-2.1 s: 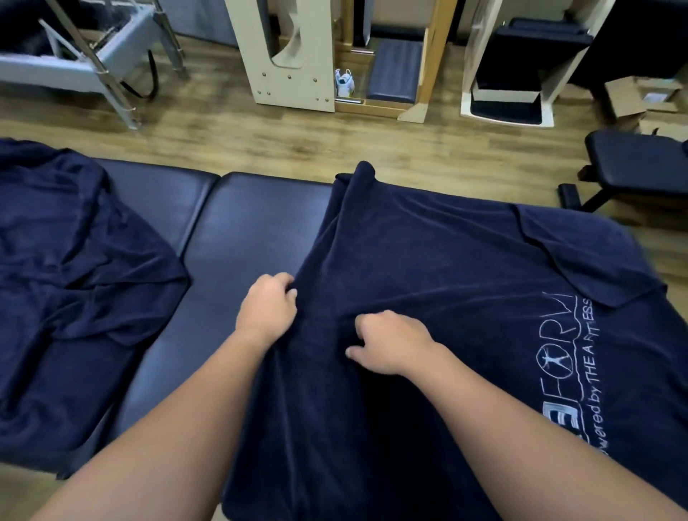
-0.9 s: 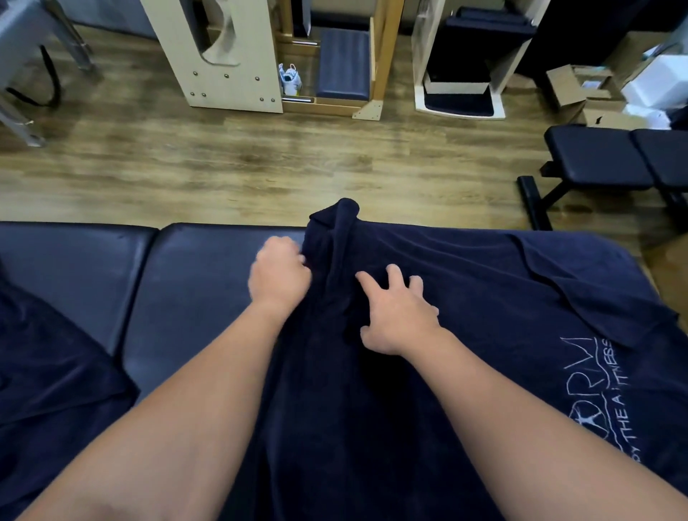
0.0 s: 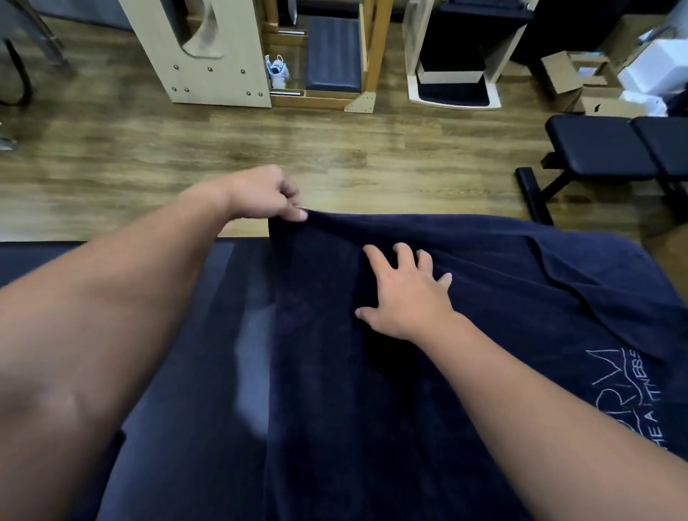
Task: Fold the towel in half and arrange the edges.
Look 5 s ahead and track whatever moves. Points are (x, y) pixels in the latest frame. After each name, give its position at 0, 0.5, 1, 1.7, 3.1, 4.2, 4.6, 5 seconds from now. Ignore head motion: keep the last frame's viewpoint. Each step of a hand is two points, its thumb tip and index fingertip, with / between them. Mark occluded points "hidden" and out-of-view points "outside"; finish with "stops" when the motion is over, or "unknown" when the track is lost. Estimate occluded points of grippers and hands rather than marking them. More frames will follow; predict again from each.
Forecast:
navy towel with white logo: (473, 387) (476, 394) (476, 390) (489, 383) (484, 381) (506, 468) (519, 482) outside
left hand: (300, 215)/(289, 215) (343, 256)/(335, 241) (477, 342)/(462, 275) (495, 359)/(486, 262) (494, 357)/(487, 260) outside outside outside
right hand: (356, 309)/(370, 245) (357, 308)/(372, 251) (531, 313)/(532, 285) (608, 245)/(610, 234) (595, 249)/(609, 235) outside outside outside

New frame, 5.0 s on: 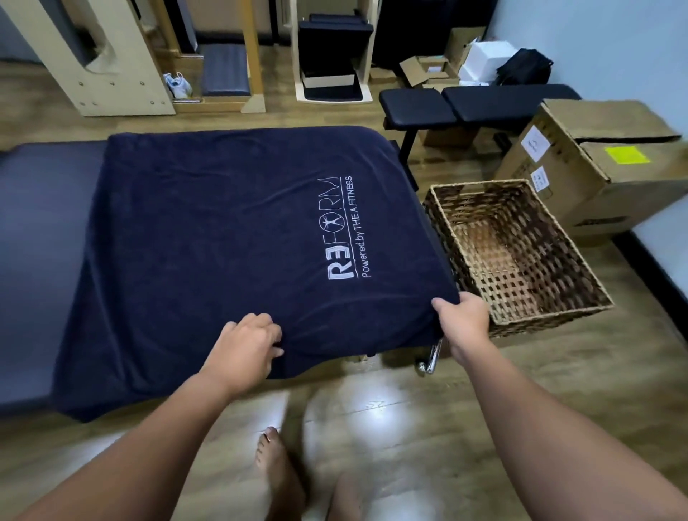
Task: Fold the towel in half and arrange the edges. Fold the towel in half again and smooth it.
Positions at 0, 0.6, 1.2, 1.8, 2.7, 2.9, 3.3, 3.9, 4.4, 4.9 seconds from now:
navy towel with white logo: (253, 242) (260, 242) (259, 238) (261, 237) (257, 236) (257, 238) (266, 236) (254, 185) (254, 170) (258, 175)
left hand: (278, 347)/(272, 350) (227, 406)/(211, 365) (92, 368)/(81, 381) (62, 366)/(55, 384) (194, 401)/(193, 357) (188, 399)/(176, 380) (158, 337)/(162, 331) (158, 187)/(157, 190) (192, 177)/(185, 171) (201, 234)/(206, 233)
right hand: (431, 303)/(434, 306) (387, 357)/(393, 321) (283, 358)/(279, 316) (283, 360)/(279, 311) (365, 364)/(370, 313) (385, 355)/(386, 330) (398, 300)/(387, 295) (366, 186)/(355, 191) (327, 183)/(317, 180) (343, 217)/(322, 197)

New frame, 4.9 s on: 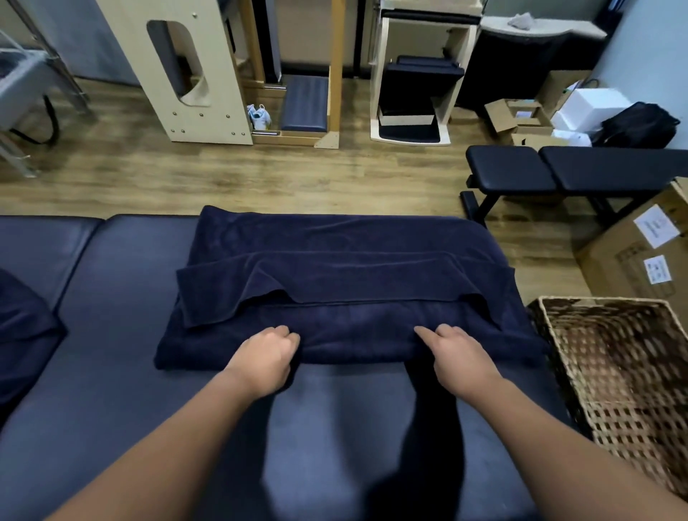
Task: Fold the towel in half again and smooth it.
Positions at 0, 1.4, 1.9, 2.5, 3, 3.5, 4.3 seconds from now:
navy towel with white logo: (349, 288) (357, 354) (355, 347) (347, 344) (357, 340) (357, 337) (331, 340)
left hand: (280, 357)/(285, 353) (222, 342)/(222, 332) (248, 273)/(233, 262) (308, 269)/(309, 260) (362, 261)/(360, 258) (374, 288)/(378, 285) (163, 400)/(140, 415)
right hand: (444, 354)/(418, 319) (483, 354)/(478, 339) (463, 269)/(459, 256) (452, 263)/(450, 263) (489, 263)/(489, 261) (451, 293)/(447, 278) (221, 276)/(231, 267)

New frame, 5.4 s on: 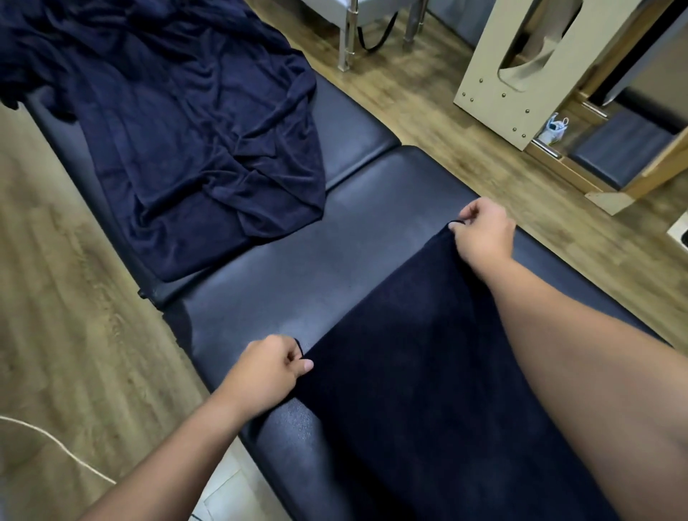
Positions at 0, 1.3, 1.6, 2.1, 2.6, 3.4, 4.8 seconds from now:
navy towel with white logo: (484, 430) (545, 469) (548, 470) (560, 482) (564, 491) outside outside
left hand: (309, 359)/(288, 369) (494, 329)/(493, 273) (539, 391)/(557, 334) (575, 466)/(602, 402) outside outside outside
right hand: (459, 223)/(461, 218) (577, 340)/(576, 342) (629, 385)/(626, 380) outside/(562, 486) outside outside outside

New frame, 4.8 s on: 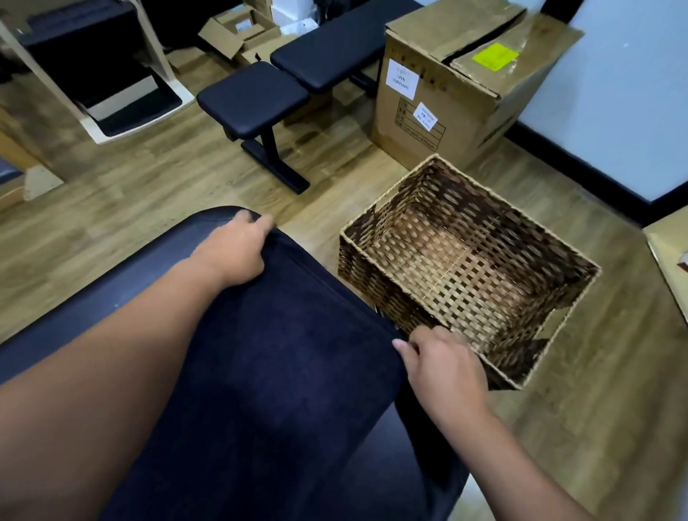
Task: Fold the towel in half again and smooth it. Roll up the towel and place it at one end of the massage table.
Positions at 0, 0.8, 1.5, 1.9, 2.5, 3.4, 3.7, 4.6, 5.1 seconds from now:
navy towel with white logo: (247, 408) (246, 427) outside outside outside outside outside outside outside
left hand: (252, 249)/(270, 233) (256, 260)/(268, 258) outside/(1, 434) outside outside outside outside outside outside
right hand: (396, 351)/(414, 356) (374, 358)/(368, 321) outside outside outside outside outside outside outside

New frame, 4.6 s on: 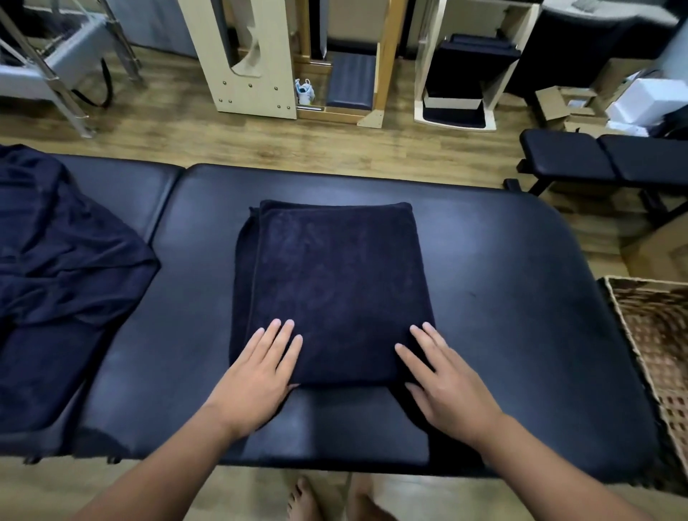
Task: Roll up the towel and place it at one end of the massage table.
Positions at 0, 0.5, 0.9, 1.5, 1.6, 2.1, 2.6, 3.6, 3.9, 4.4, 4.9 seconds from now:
navy towel with white logo: (333, 288) (333, 291) (333, 288) (336, 251) (336, 245) (334, 237) (334, 235) (418, 227) (482, 216) (506, 204) (502, 206)
left hand: (293, 378)/(289, 339) (272, 399)/(279, 360) (249, 384)/(260, 372) (258, 223)/(264, 209) (262, 206)/(266, 201) (323, 231)/(314, 207) (317, 237)/(308, 208) (404, 241)/(383, 208) (474, 232)/(451, 196) (481, 222)/(467, 190) (429, 337)/(407, 347)
right hand: (413, 379)/(408, 349) (429, 396)/(415, 357) (433, 390)/(417, 362) (415, 221)/(416, 217) (413, 204)/(413, 205) (397, 188)/(405, 187) (359, 233)/(375, 205) (435, 246)/(460, 218) (504, 232)/(530, 209) (530, 218)/(550, 196) (472, 328)/(471, 301)

